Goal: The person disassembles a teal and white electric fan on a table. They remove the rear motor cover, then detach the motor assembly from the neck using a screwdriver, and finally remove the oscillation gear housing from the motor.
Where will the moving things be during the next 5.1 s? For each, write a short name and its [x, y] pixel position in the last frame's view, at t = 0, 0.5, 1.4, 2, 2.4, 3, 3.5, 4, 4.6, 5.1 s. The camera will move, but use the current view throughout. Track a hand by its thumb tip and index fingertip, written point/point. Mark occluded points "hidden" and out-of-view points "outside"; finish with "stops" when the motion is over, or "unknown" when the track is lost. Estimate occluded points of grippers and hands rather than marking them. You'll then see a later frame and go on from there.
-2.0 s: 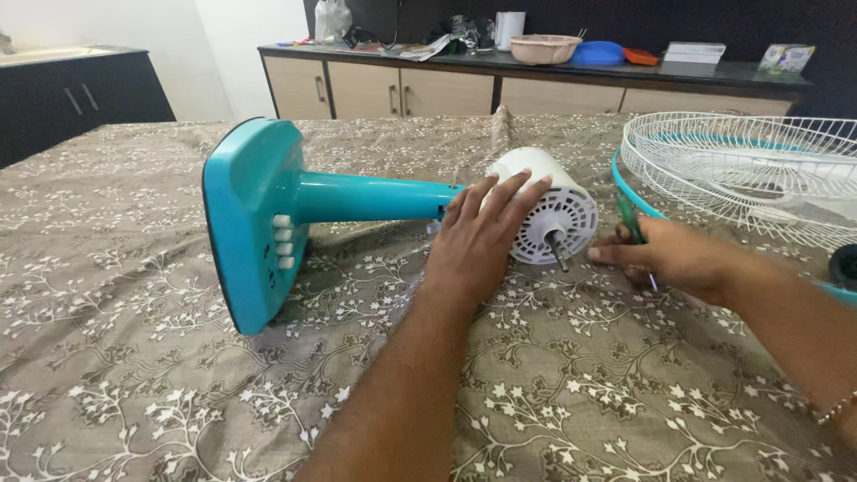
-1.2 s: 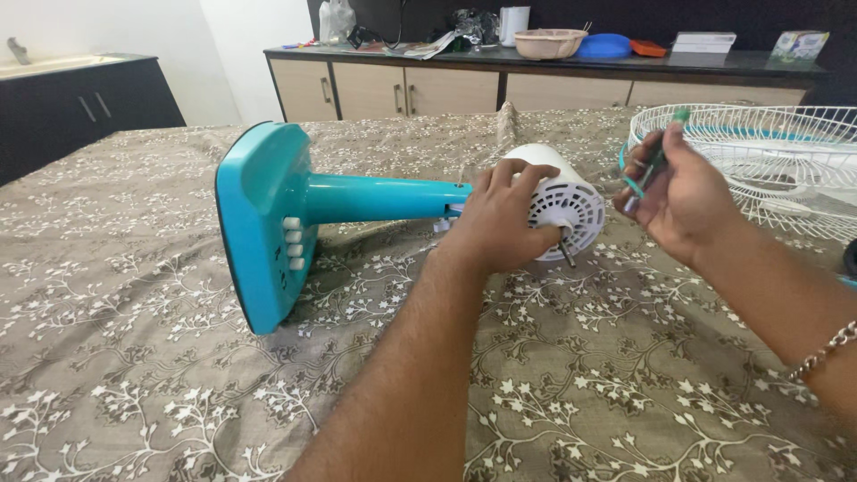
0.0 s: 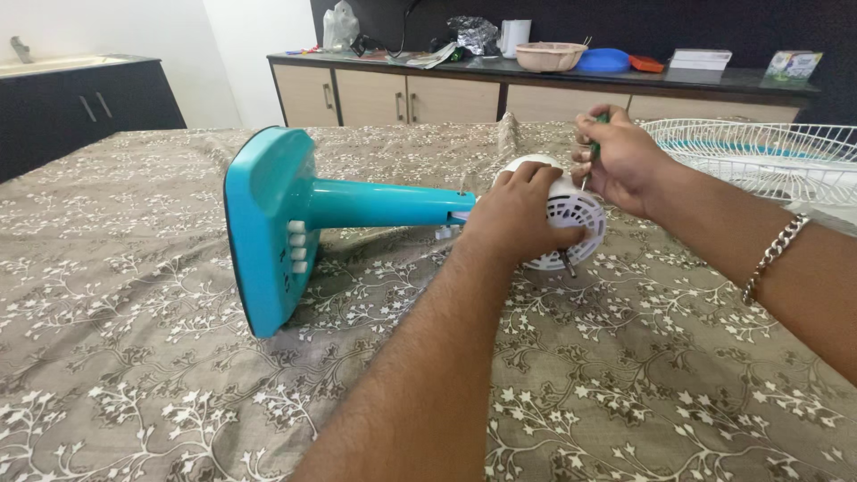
teal fan base and neck: [319, 206] [318, 204] [312, 204] [311, 208] [309, 210] [307, 204] [307, 204] [306, 202] [311, 196] [311, 191]
green screwdriver: [593, 150] [593, 159] [626, 186] [634, 231] [618, 240] [612, 190] [616, 193] [623, 212] [602, 242] [613, 229]
round white vented motor cover: [564, 230] [562, 232] [565, 240] [563, 241] [562, 240] [550, 195] [549, 195] [550, 200] [542, 238] [550, 241]
white cylindrical motor housing: [540, 170] [542, 175] [547, 175] [545, 184] [542, 184] [521, 158] [507, 166] [510, 165] [521, 180] [523, 177]
left hand: [585, 245]/[555, 175] [568, 222]/[548, 172] [572, 244]/[562, 184] [558, 224]/[524, 212] [544, 230]/[525, 212] [495, 214]/[479, 241] [493, 205]/[480, 203] [494, 209]/[466, 208] [506, 218]/[469, 200] [517, 210]/[470, 195]
right hand: [584, 120]/[591, 122] [588, 126]/[586, 129] [667, 130]/[652, 141] [593, 248]/[602, 248] [583, 246]/[586, 250] [579, 183]/[575, 203] [578, 194]/[586, 196] [590, 215]/[590, 200] [560, 259]/[563, 243] [574, 241]/[570, 241]

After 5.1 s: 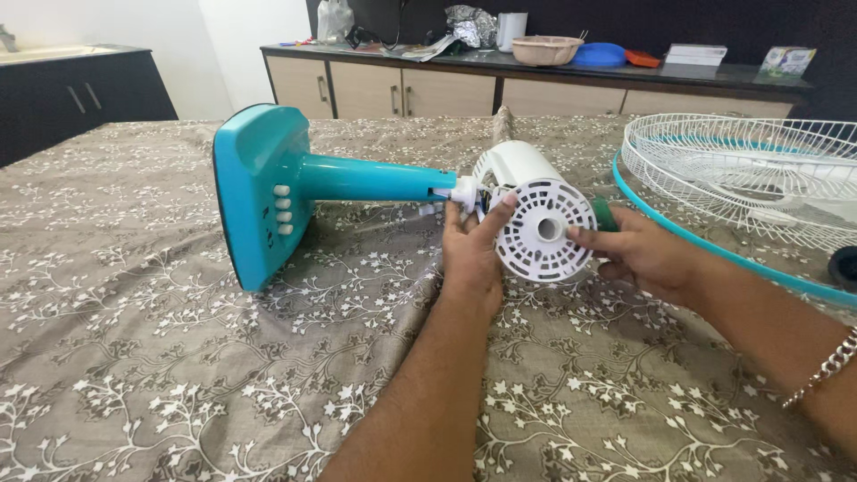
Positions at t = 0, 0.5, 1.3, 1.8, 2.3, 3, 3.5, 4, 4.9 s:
green screwdriver: [607, 220] [692, 200] [681, 208] [665, 206] [645, 205] [702, 212] [706, 217] [788, 94] [725, 126]
round white vented motor cover: [545, 230] [631, 159] [627, 203] [626, 258] [621, 291] [621, 291] [647, 264] [692, 88] [728, 170]
white cylindrical motor housing: [518, 166] [538, 179] stops
left hand: [512, 200]/[465, 186] [511, 235]/[456, 211] [541, 281]/[520, 264] [489, 241]/[484, 251] [561, 208]/[545, 188] [622, 271]/[628, 246] [623, 267]/[632, 232] [585, 178]/[555, 142] [403, 169]/[426, 194]
right hand: [569, 231]/[565, 232] [665, 165]/[658, 175] [655, 211]/[645, 214] [653, 226]/[633, 234] [617, 216]/[608, 232] [674, 231]/[685, 237] [674, 228]/[682, 253] [760, 118]/[757, 116] [720, 145]/[716, 115]

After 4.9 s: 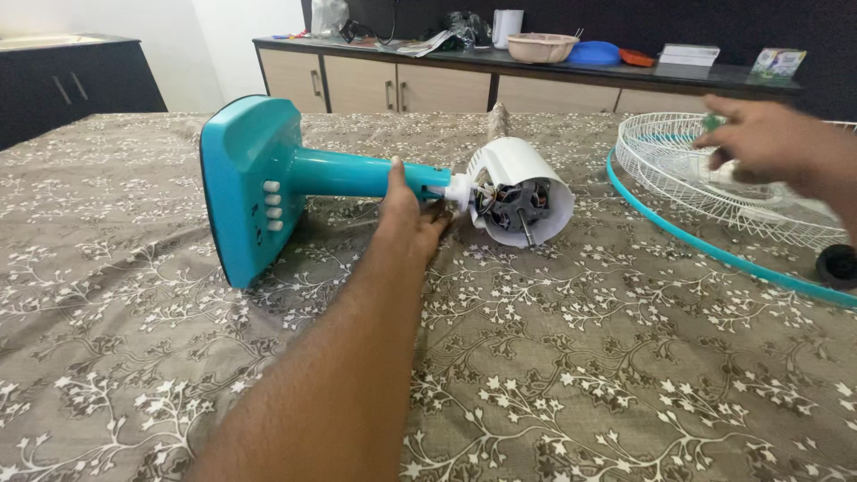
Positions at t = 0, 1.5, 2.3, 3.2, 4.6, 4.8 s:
teal fan base and neck: [296, 174] [323, 114] [303, 104] [269, 129] [281, 129] [274, 125]
green screwdriver: [714, 125] hidden hidden hidden [633, 251] [633, 251]
white cylindrical motor housing: [520, 178] [535, 248] [520, 232] [519, 248] [615, 157] [678, 96]
metal fan motor with shaft: [518, 206] [518, 230] [456, 244] [463, 268] [460, 276] [477, 259]
left hand: [393, 163]/[417, 189] [370, 114]/[416, 129] [336, 114]/[398, 115] [352, 115]/[388, 136] [382, 127]/[382, 150] [378, 118]/[366, 171]
right hand: [709, 143]/[706, 113] [624, 169]/[534, 210] [575, 273]/[552, 162] [570, 292]/[552, 185] [649, 165]/[670, 158] [721, 108]/[729, 117]

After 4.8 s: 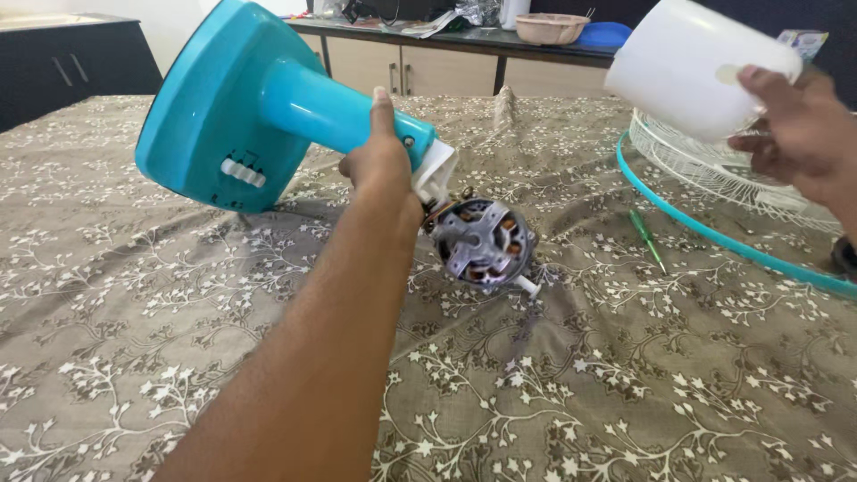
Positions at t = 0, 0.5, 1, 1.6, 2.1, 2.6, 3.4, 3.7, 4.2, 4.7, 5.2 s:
teal fan base and neck: [270, 104] [271, 105] [268, 100] [266, 101] [272, 105] [323, 109] [324, 132] [318, 135] [297, 129] [288, 138] [272, 141]
white cylindrical motor housing: [696, 70] [830, 69] [808, 107] [737, 104] stops
metal fan motor with shaft: [482, 244] [507, 211] [507, 210] [508, 213] [529, 181] [559, 202] [541, 214] [546, 215] [547, 204] stops
left hand: [379, 98]/[367, 154] [384, 76]/[372, 136] [379, 73]/[365, 131] [372, 75]/[365, 123] [375, 67]/[375, 117] [446, 96]/[422, 151] [437, 151]/[408, 180] [436, 150]/[424, 168] [427, 136]/[396, 145] [407, 137]/[419, 153] [387, 150]/[403, 155]
right hand: [740, 83]/[748, 94] [800, 103]/[832, 85] [780, 94]/[840, 51] [515, 277]/[534, 157] [515, 231]/[543, 136] [559, 237]/[577, 165] [555, 256]/[554, 182] [558, 252]/[565, 179] [561, 241]/[565, 170] [582, 244]/[568, 185] [602, 220]/[618, 207]

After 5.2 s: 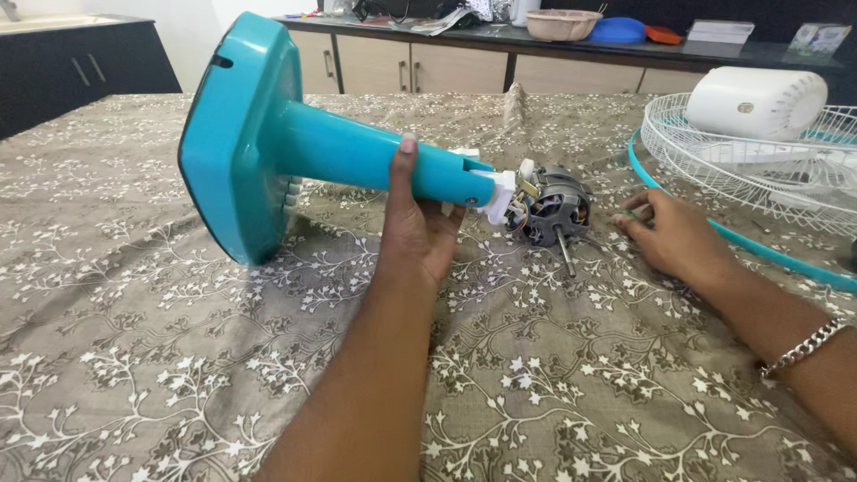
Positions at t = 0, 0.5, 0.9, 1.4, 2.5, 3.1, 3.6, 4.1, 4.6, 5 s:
teal fan base and neck: [292, 139] [304, 133] [312, 168] [310, 165] [318, 157] stops
green screwdriver: hidden [632, 174] [576, 155] [526, 138] [558, 138] [497, 173] [541, 133] [529, 158] [516, 169] [504, 168]
metal fan motor with shaft: [554, 209] [554, 209] [552, 212] [551, 209] [552, 232] stops
left hand: [404, 149]/[418, 154] [430, 125]/[387, 147] [401, 175]/[402, 172] [439, 169]/[404, 173] [428, 178]/[444, 170] stops
right hand: [615, 221]/[632, 208] [626, 170]/[619, 185] [555, 161]/[547, 163] [527, 123]/[511, 125] [513, 159]/[517, 138] [471, 222]/[471, 173] [547, 102]/[532, 114] [530, 154]/[531, 142] [510, 172]/[516, 126] [506, 167]/[495, 129]

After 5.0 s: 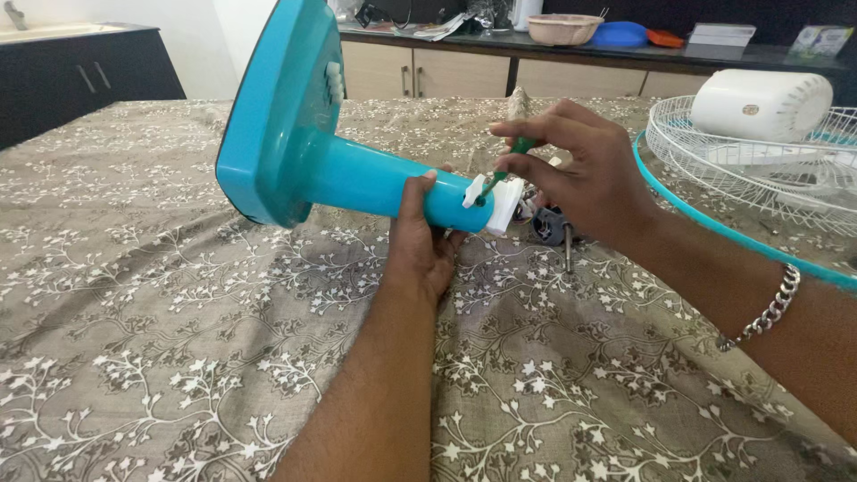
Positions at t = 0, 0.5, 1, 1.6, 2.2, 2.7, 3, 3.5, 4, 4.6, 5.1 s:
teal fan base and neck: [321, 155] [317, 156] [321, 156] [321, 161] [325, 158] [324, 161] [325, 164] [340, 143] [376, 155] [364, 167] [359, 166]
green screwdriver: [506, 165] [503, 172] [506, 171] [513, 175] [503, 187] [514, 163] [507, 166] [524, 144] [548, 143] [533, 158] [535, 158]
metal fan motor with shaft: [553, 224] [553, 224] [553, 224] [543, 229] [552, 227] [547, 226] [545, 228] [563, 219] [587, 226] [573, 227] [573, 224]
left hand: [428, 177]/[445, 172] [425, 175]/[443, 169] [429, 176]/[445, 168] [433, 173]/[424, 181] [444, 174]/[449, 167] [438, 177]/[438, 170] [433, 174]/[439, 169] [447, 148]/[441, 155] [479, 163]/[467, 166] [465, 173]/[477, 164] [463, 177]/[475, 160]
right hand: [508, 165]/[498, 127] [495, 183]/[486, 150] [507, 185]/[492, 146] [547, 117]/[549, 140] [527, 111]/[543, 153] [496, 177]/[497, 128] [510, 176]/[500, 137] [524, 137]/[524, 108] [540, 133]/[545, 103] [534, 159]/[529, 122] [535, 150]/[529, 123]

